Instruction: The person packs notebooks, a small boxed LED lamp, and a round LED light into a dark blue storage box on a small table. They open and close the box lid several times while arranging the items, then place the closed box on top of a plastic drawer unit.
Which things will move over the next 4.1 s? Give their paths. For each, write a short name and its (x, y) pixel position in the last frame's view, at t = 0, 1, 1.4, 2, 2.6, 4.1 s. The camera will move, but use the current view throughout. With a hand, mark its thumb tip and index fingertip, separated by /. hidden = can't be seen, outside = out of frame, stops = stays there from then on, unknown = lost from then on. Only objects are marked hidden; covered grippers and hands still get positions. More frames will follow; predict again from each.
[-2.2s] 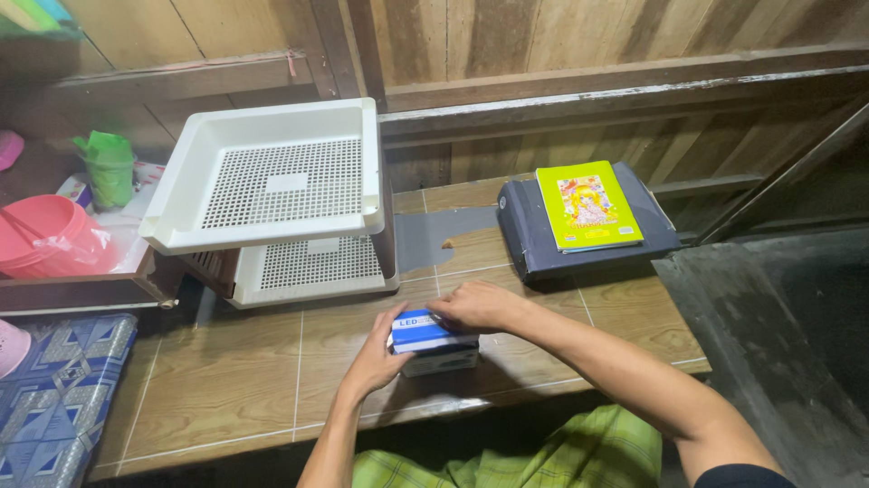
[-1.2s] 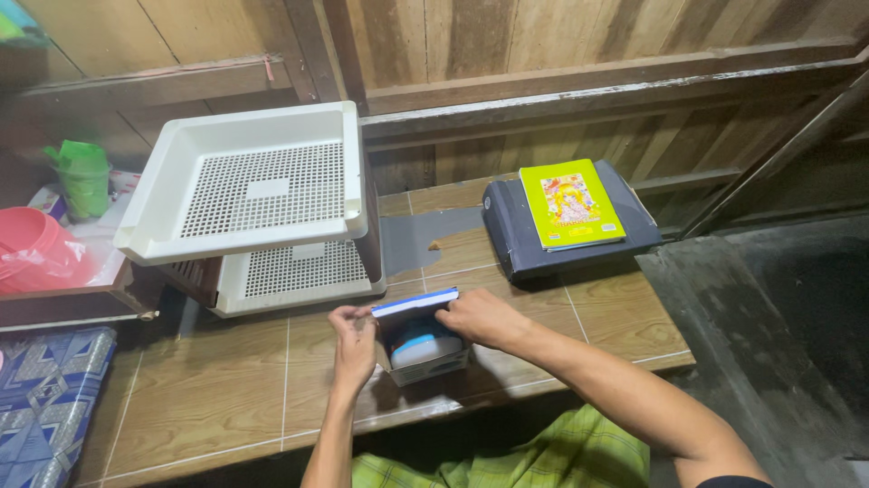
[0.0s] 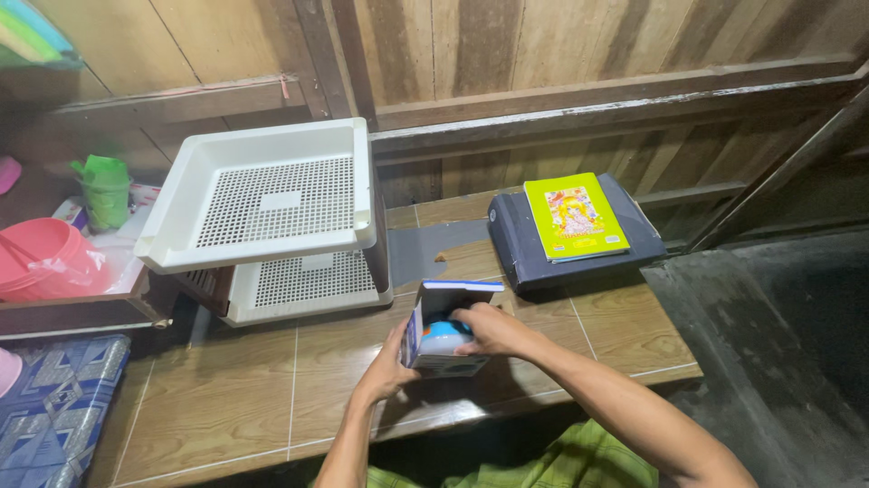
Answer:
blue and white LED lamp carton: (445, 342) (449, 344) (433, 328) (451, 329) (455, 328) (439, 297)
round white and blue LED light: (444, 336) (515, 296) (537, 277) (528, 311) (517, 319) (473, 341)
left hand: (429, 377)/(418, 313) (431, 329)/(422, 308) (403, 326)/(412, 326) (433, 325)/(412, 330) (431, 315)/(428, 308) (410, 319)/(414, 295)
right hand: (458, 350)/(453, 316) (550, 308)/(540, 294) (570, 294)/(558, 277) (561, 322)/(535, 307) (552, 316)/(522, 306) (510, 344)/(485, 295)

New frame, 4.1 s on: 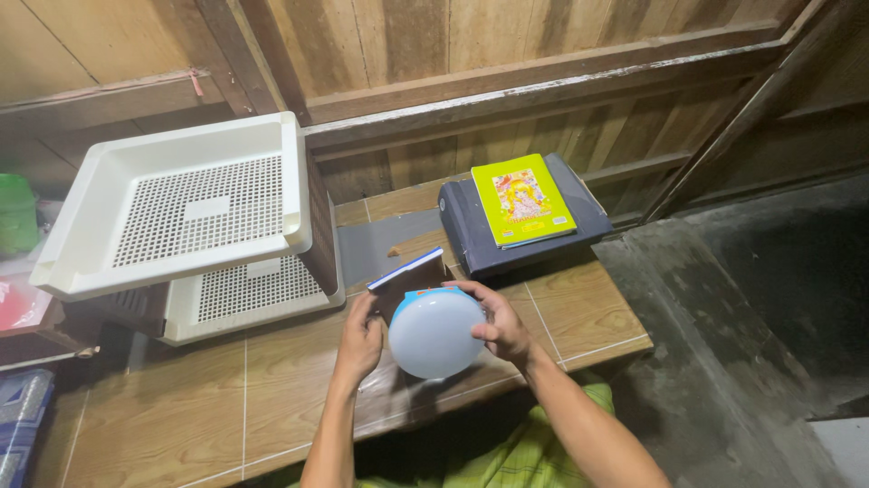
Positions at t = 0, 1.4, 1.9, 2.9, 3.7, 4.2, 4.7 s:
blue and white LED lamp carton: (403, 291) (426, 319) (427, 355) (429, 346) (427, 340) stops
round white and blue LED light: (437, 332) (516, 271) (416, 302) (418, 337) (414, 346) (412, 340) (423, 328)
left hand: (376, 318)/(378, 293) (407, 298)/(382, 286) (385, 273)/(388, 275) (387, 272)/(391, 280) (385, 271)/(390, 275) (387, 274)/(391, 276) (397, 332)/(392, 308)
right hand: (474, 331)/(447, 285) (555, 273)/(530, 251) (456, 303)/(428, 254) (438, 352)/(405, 308) (436, 366)/(418, 328) (426, 355)/(415, 329) (447, 328)/(467, 282)

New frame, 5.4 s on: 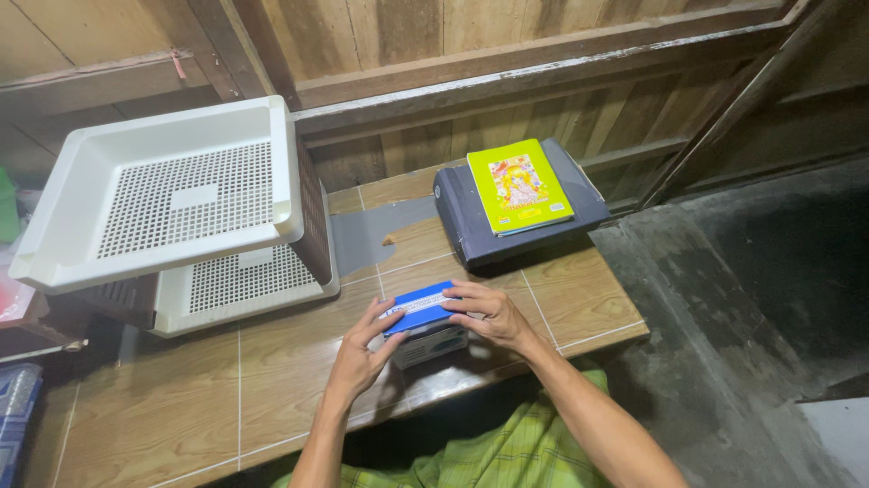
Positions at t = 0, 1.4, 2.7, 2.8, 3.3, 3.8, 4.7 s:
blue and white LED lamp carton: (426, 327) (441, 312) (309, 354) (273, 351) (189, 285) (156, 281) (121, 293)
left hand: (401, 338)/(402, 313) (423, 312)/(398, 274) (292, 369)/(277, 348) (257, 366)/(245, 345) (162, 296)/(164, 280) (127, 264)/(121, 256) (171, 298)/(144, 279)
right hand: (454, 321)/(445, 304) (473, 313)/(484, 290) (368, 351)/(363, 330) (334, 345)/(331, 321) (248, 273)/(261, 259) (224, 268)/(210, 244) (183, 275)/(202, 255)

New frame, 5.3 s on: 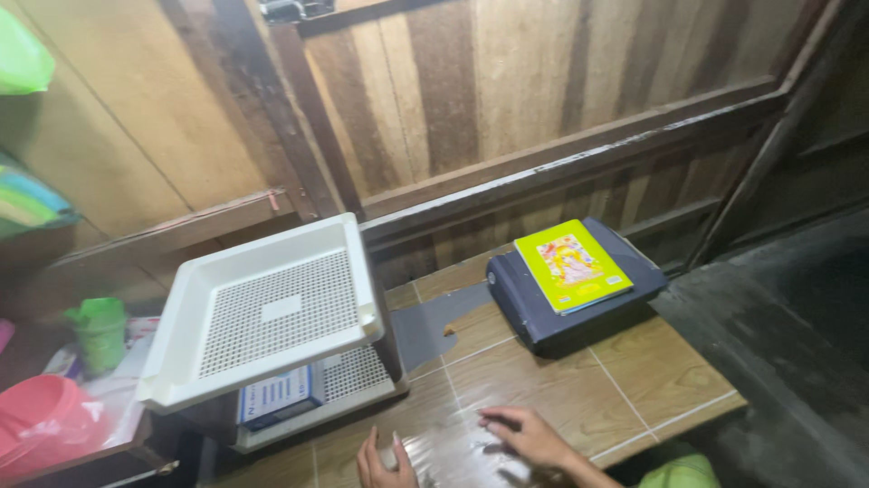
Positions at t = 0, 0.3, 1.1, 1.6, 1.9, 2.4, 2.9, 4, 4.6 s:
stack of colorful notebooks: (572, 264) (572, 264) (552, 276) (579, 340) (544, 367) (529, 386) (539, 391) (561, 361) (530, 373)
dark blue cardboard storage box: (573, 285) (573, 285) (560, 290) (507, 361) (504, 386) (521, 377) stops
left hand: (397, 429)/(373, 416) (500, 361)/(487, 356) (527, 327)/(505, 327) (460, 410)/(445, 407) (472, 423)/(440, 409) (495, 412)/(502, 396) (500, 410)/(502, 392) (470, 392)/(468, 375) (500, 373)/(487, 364)
right hand: (491, 426)/(480, 412) (599, 308)/(600, 306) (564, 292)/(571, 285) (603, 363)/(603, 342) (573, 391)/(567, 362) (575, 382)/(562, 375) (577, 404)/(566, 387) (618, 360)/(598, 344) (565, 361)/(543, 353)

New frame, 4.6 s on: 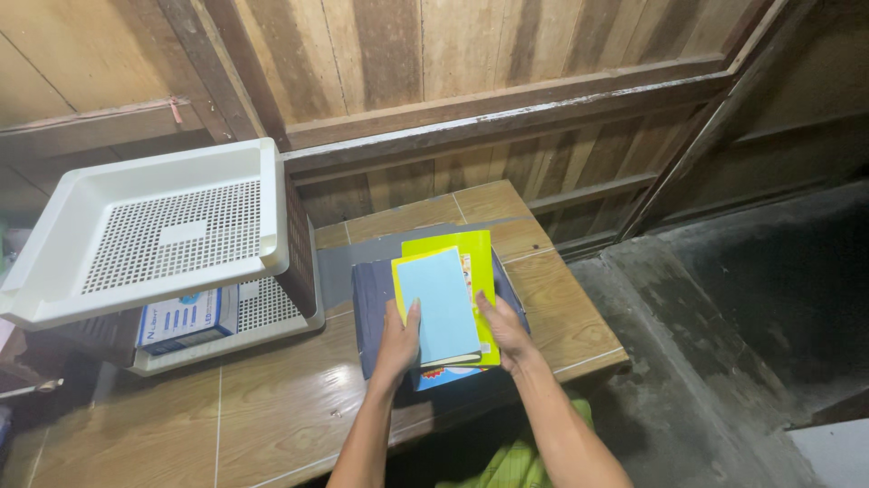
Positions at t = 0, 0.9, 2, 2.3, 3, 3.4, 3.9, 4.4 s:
stack of colorful notebooks: (444, 306) (554, 301) (509, 313) (507, 304) (449, 328) (448, 332) stops
dark blue cardboard storage box: (437, 312) (429, 298) (420, 312) (414, 312) (409, 317) stops
left hand: (418, 305)/(409, 297) (415, 360)/(427, 326) (348, 231)/(346, 237) (321, 246)/(332, 250) (269, 288)/(287, 288) (275, 286)/(291, 287) (313, 353)/(313, 332) (386, 378)/(391, 379)
right hand: (474, 297)/(458, 290) (565, 319)/(559, 304) (519, 323)/(517, 309) (511, 313)/(512, 294) (462, 332)/(455, 317) (456, 327)/(484, 293) (497, 316)/(528, 287) (477, 405)/(473, 395)

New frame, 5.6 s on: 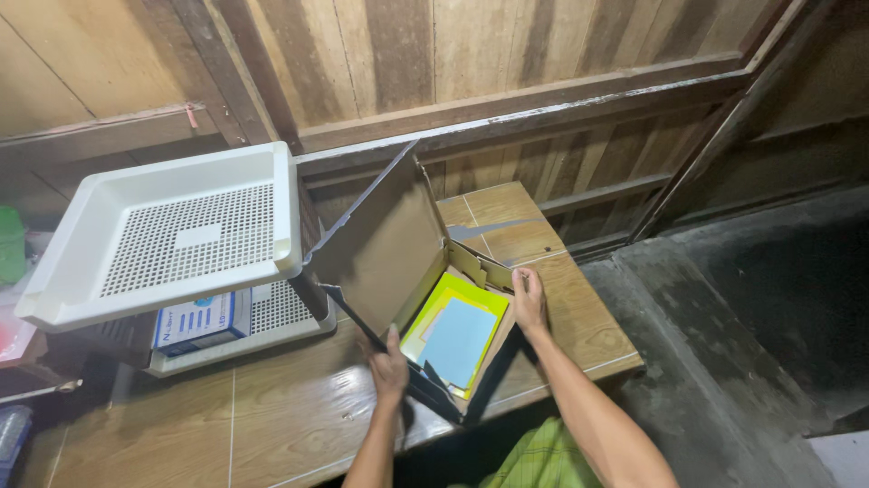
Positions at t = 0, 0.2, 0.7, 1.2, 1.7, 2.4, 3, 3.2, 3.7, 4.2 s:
dark blue cardboard storage box: (432, 309) (427, 312) (423, 310) (438, 312) (440, 308) (462, 334) (459, 334) (457, 337) (454, 340) (445, 321)
left hand: (393, 326)/(359, 312) (386, 321)/(347, 305) (359, 333)/(351, 317) (363, 340)/(368, 333) (360, 330)/(361, 315) (387, 378)/(372, 345) (448, 405)/(396, 387) (434, 409)/(384, 386) (389, 397)/(364, 371) (329, 399)/(326, 354)
right hand: (513, 262)/(514, 261) (498, 273)/(513, 279) (461, 256)/(485, 221) (477, 223)/(472, 218) (484, 214)/(480, 210) (539, 260)/(524, 264) (530, 289)/(517, 286) (526, 302)/(513, 313) (533, 333)/(516, 337) (560, 332)/(531, 333)

